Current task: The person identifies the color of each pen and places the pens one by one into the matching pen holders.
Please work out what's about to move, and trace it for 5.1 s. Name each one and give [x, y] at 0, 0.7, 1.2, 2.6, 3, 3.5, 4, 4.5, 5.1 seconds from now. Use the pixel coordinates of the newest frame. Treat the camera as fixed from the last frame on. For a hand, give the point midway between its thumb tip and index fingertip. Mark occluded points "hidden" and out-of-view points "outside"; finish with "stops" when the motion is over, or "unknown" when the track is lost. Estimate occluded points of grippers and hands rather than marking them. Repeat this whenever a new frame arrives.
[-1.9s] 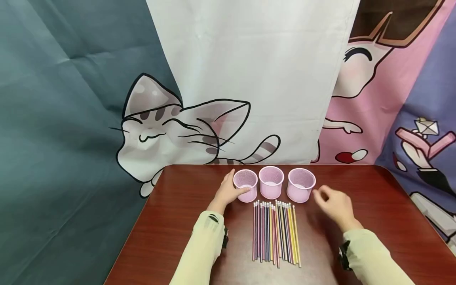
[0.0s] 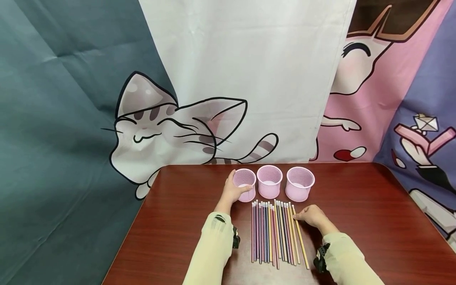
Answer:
yellow pencil: [301, 237] [301, 236] [302, 236] [301, 218] [297, 204] [302, 189] [316, 168] [324, 156] [315, 167]
right hand: [298, 220] [298, 220] [300, 219] [297, 197] [301, 187] [307, 173] [325, 154] [335, 147] [323, 159]

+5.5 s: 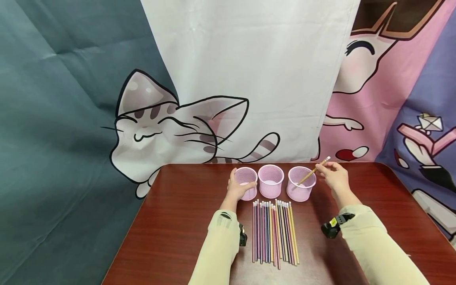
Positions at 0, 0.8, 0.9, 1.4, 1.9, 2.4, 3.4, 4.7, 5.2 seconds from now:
yellow pencil: [294, 233] [294, 233] [294, 233] [294, 233] [294, 233] [294, 233] [296, 233] [300, 227] [301, 222]
right hand: [320, 166] [321, 171] [321, 171] [328, 175] [309, 198] [296, 215] [296, 217] [296, 210] [296, 203]

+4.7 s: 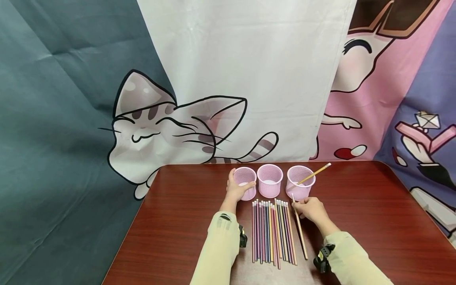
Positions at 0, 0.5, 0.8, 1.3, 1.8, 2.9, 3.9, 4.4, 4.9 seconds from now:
yellow pencil: [299, 226] [300, 221] [300, 218] [302, 208] [305, 191] [318, 157] [312, 166] [310, 175] [312, 175]
right hand: [296, 209] [295, 203] [295, 199] [298, 187] [304, 171] [323, 139] [321, 157] [319, 170] [321, 173]

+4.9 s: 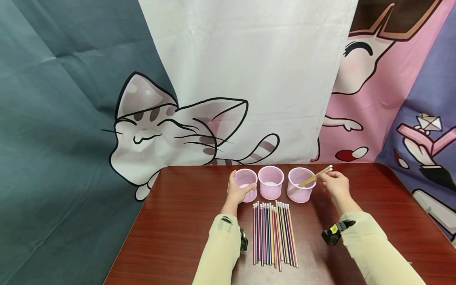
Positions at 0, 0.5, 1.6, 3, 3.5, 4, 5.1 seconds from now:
right hand: [322, 174] [323, 175] [305, 184] [294, 217] [293, 219] [296, 218] [296, 215]

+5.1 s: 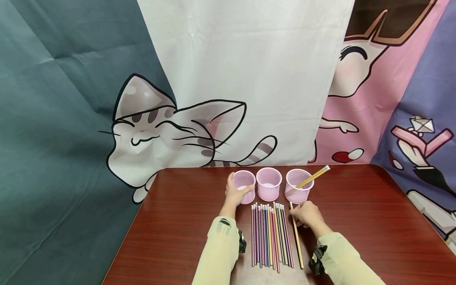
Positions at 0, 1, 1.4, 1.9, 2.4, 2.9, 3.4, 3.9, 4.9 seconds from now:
yellow pencil: [296, 235] [299, 224] [301, 221] [301, 214] [302, 205] [305, 190] [310, 175] [314, 161] [310, 177]
right hand: [294, 216] [295, 203] [295, 200] [296, 193] [298, 183] [303, 169] [312, 154] [321, 145] [321, 172]

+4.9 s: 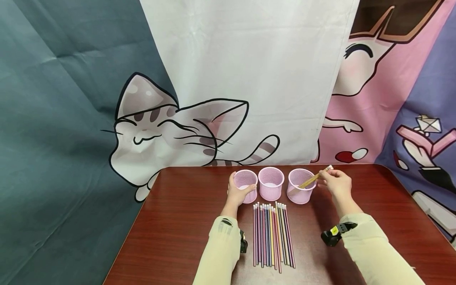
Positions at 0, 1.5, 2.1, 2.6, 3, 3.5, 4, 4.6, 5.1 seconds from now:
yellow pencil: [285, 233] [285, 233] [285, 233] [285, 233] [284, 233] [286, 232] [285, 229] [287, 223] [292, 209]
right hand: [324, 172] [326, 175] [284, 215] [286, 222] [285, 221] [284, 221] [285, 219] [288, 213] [293, 198]

